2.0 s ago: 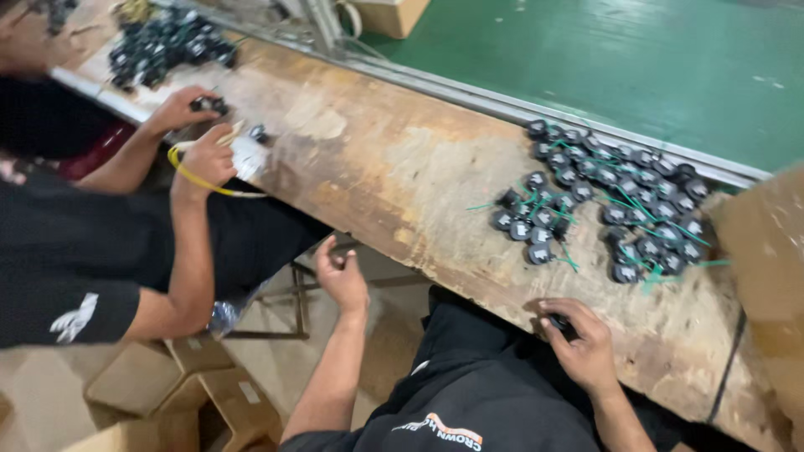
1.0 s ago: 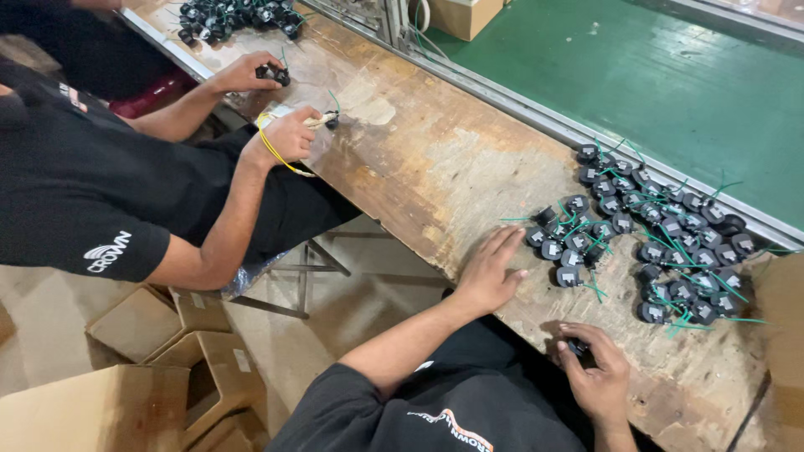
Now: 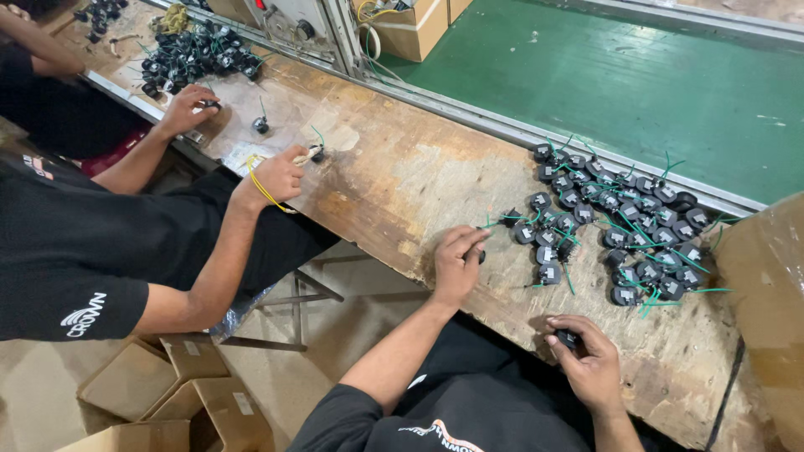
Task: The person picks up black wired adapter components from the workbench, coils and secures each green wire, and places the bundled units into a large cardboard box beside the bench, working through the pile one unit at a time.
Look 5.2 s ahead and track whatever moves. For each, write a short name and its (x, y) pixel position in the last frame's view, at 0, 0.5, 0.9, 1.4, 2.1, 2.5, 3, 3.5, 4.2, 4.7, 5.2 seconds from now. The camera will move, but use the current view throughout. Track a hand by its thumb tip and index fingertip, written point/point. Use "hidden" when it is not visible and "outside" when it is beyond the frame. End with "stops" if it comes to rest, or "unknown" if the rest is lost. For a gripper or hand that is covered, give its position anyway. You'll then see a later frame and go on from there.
black adapter with green wire: (567, 339) (572, 340) (568, 348) (581, 348) (582, 352) (593, 346) (584, 358) (582, 362) (582, 354) (581, 348) (575, 347)
black adapter with green wire: (476, 255) (476, 245) (476, 245) (476, 245) (491, 251) (521, 301) (576, 352) (567, 357) (597, 367) stops
black adapter with green wire: (549, 272) (549, 272) (549, 272) (549, 272) (549, 272) (549, 272) (549, 272) (549, 272) (567, 281) (544, 279) (577, 336)
left hand: (481, 246)/(484, 233) (574, 324)/(580, 323) (575, 334)/(585, 331) (578, 355)/(573, 343) (501, 262)/(502, 253) (520, 299)/(527, 292) (571, 350)/(574, 341) (556, 347)/(558, 343) (544, 307)/(557, 283) (545, 287)/(550, 275) (578, 335)/(590, 333)
right hand: (550, 339)/(553, 326) (552, 352)/(570, 310) (554, 359)/(569, 318) (560, 352)/(565, 335) (567, 354)/(561, 341) (569, 354)/(584, 323) (557, 366)/(569, 342) (548, 371)/(563, 345) (557, 358)/(571, 349) (556, 355)/(567, 344) (557, 358)/(571, 328)

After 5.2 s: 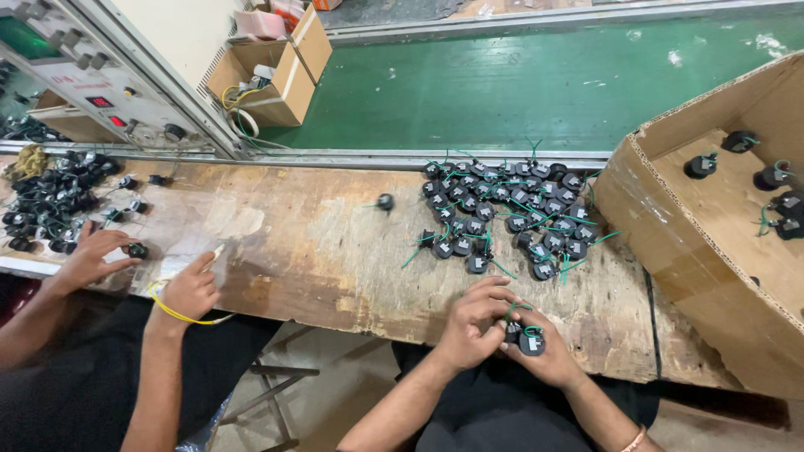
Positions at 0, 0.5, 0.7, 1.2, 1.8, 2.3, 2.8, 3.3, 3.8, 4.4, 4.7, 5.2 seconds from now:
black adapter with green wire: (513, 331) (524, 330) (528, 330) (542, 329) (793, 233) hidden hidden hidden hidden hidden hidden hidden
black adapter with green wire: (531, 343) (518, 350) (521, 351) (572, 341) outside hidden hidden hidden hidden hidden hidden hidden
black adapter with green wire: (507, 321) (497, 341) (498, 342) (550, 320) (796, 207) hidden hidden hidden hidden hidden hidden hidden
black adapter with green wire: (386, 201) (386, 201) (386, 201) (386, 201) (373, 261) (414, 274) (504, 325) (504, 346) (506, 346) (520, 353) (515, 354) (540, 351)
left hand: (501, 321)/(508, 316) (498, 335)/(483, 326) (505, 333)/(491, 325) (383, 261)/(354, 244) (410, 258)/(397, 235) (402, 260)/(406, 252) (500, 316)/(500, 305) (496, 319)/(498, 301) (491, 342)/(487, 334) (434, 296)/(428, 291) (412, 270)/(406, 263) (404, 250)/(399, 249)
right hand: (502, 348)/(503, 315) (497, 352)/(502, 325) (497, 355)/(504, 329) (542, 338)/(543, 305) (734, 265)/outside (502, 330)/(499, 298) (506, 330)/(509, 298) (500, 355)/(501, 340) (487, 366)/(490, 345) (488, 354)/(496, 337) (493, 351)/(487, 325) (493, 346)/(492, 322)

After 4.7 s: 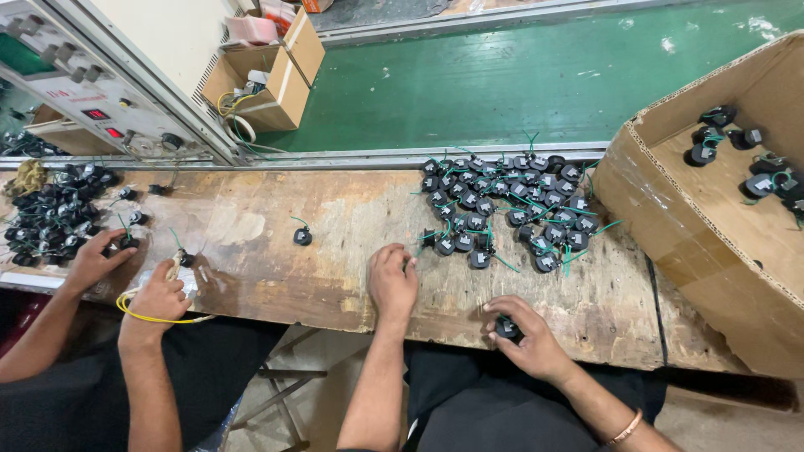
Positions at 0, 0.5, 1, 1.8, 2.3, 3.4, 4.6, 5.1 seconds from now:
black adapter with green wire: (427, 237) (427, 237) (492, 319) (510, 325) (512, 327) (518, 330) hidden hidden
black adapter with green wire: (443, 245) (443, 245) (443, 245) (443, 245) (446, 257) (509, 325) (521, 325) (520, 333)
left hand: (413, 262)/(407, 256) (404, 243)/(400, 242) (503, 294)/(493, 288) (435, 261)/(431, 263) (438, 249)/(431, 237) (507, 329)/(499, 317) (517, 330)/(517, 316) (447, 240)/(456, 221)
right hand: (495, 337)/(489, 311) (496, 332)/(493, 308) (487, 344)/(490, 305) (493, 340)/(498, 322) (500, 330)/(491, 327) (498, 340)/(499, 320) (503, 341)/(504, 319) (495, 340)/(510, 329)

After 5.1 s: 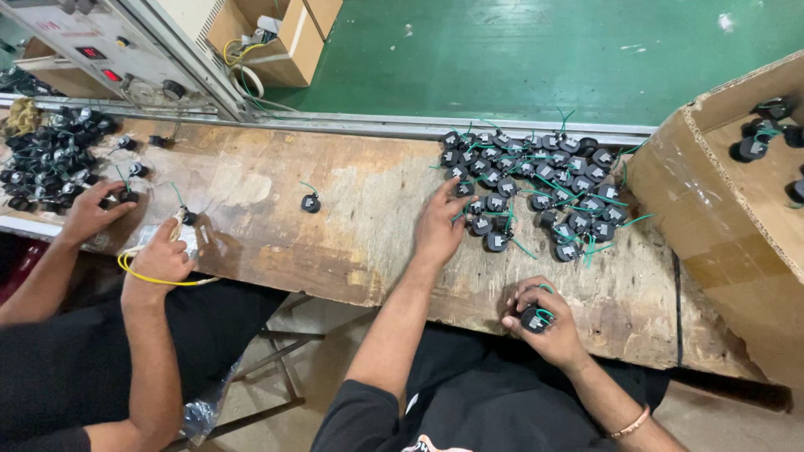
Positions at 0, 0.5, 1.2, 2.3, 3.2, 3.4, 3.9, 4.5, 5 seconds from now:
black adapter with green wire: (535, 319) (552, 314) (549, 320) (576, 299) (568, 310) (577, 303) (577, 298) (568, 305) (568, 305)
black adapter with green wire: (464, 188) (433, 216) (527, 307) (554, 286) (552, 292) (562, 285) (564, 284) (555, 285) (555, 285)
black adapter with green wire: (480, 225) (480, 225) (480, 225) (466, 252) (523, 306) (537, 298) (540, 294) (530, 285) (527, 281)
black adapter with green wire: (496, 241) (496, 241) (496, 241) (496, 241) (496, 241) (496, 241) (499, 249) (530, 305) (531, 308)
left hand: (462, 215)/(474, 196) (424, 209)/(412, 199) (517, 293)/(520, 287) (466, 240)/(470, 232) (506, 274)/(492, 269) (485, 245)/(474, 226) (503, 266)/(496, 242) (521, 303)/(524, 294) (530, 300)/(537, 290)
right hand: (504, 322)/(521, 312) (517, 309)/(524, 288) (515, 322)/(521, 298) (564, 300)/(550, 271) (539, 314)/(540, 285) (552, 305)/(551, 276) (559, 301)/(551, 270) (541, 311)/(541, 273) (541, 315)/(543, 276)

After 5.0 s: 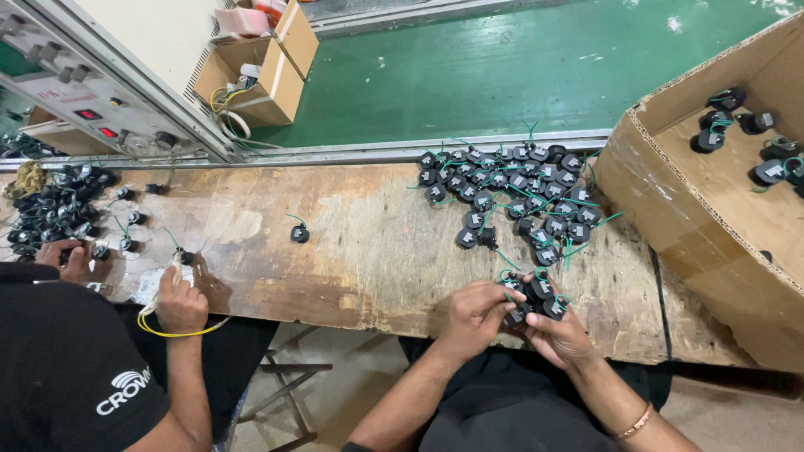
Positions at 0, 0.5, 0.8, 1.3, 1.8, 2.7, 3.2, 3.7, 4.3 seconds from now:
black adapter with green wire: (554, 308) (553, 309) (554, 310) (560, 305) (560, 302) (555, 305) (553, 305) (540, 309) (539, 316)
black adapter with green wire: (466, 237) (466, 237) (466, 237) (466, 237) (466, 237) (451, 249) (439, 269) (507, 286) (517, 292)
left hand: (514, 306)/(519, 295) (509, 308)/(505, 302) (499, 303)/(503, 299) (445, 249)/(432, 233) (460, 255)/(451, 231) (464, 254)/(458, 234) (459, 274)/(454, 264) (520, 285)/(519, 273) (521, 300)/(501, 294)
right hand: (529, 320)/(529, 281) (522, 319)/(528, 283) (525, 319)/(530, 282) (534, 314)/(534, 278) (535, 312)/(533, 277) (528, 313)/(529, 277) (527, 310)/(528, 273) (519, 318)/(516, 271) (509, 325)/(514, 277)

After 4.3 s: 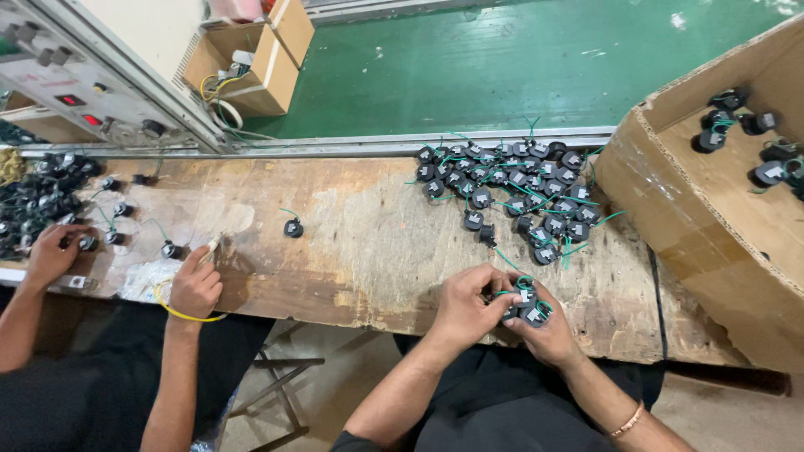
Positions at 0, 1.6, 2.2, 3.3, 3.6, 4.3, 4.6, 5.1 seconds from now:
black adapter with green wire: (535, 314) (767, 184) hidden hidden hidden hidden hidden hidden
black adapter with green wire: (509, 314) (760, 193) hidden hidden hidden hidden hidden hidden
black adapter with green wire: (521, 294) (757, 173) hidden hidden hidden hidden hidden hidden
black adapter with green wire: (293, 229) (293, 229) (293, 228) (433, 245) (493, 318) (503, 329) (502, 323) (508, 321)
black adapter with green wire: hidden hidden hidden (460, 247) (460, 247) (460, 247) (458, 239) (434, 249)
left hand: (519, 298)/(499, 292) (458, 259)/(453, 252) (331, 226)/(285, 213) (427, 247)/(400, 225) (491, 296)/(492, 294) (470, 300)/(467, 284) (460, 264)/(469, 240) (444, 253)/(435, 233)
right hand: (505, 322)/(510, 274) (716, 218)/(759, 181) (509, 316)/(506, 301) (485, 327)/(482, 299) (483, 334)/(485, 299) (488, 336)/(490, 317) (495, 330)/(489, 307) (495, 330)/(488, 303)

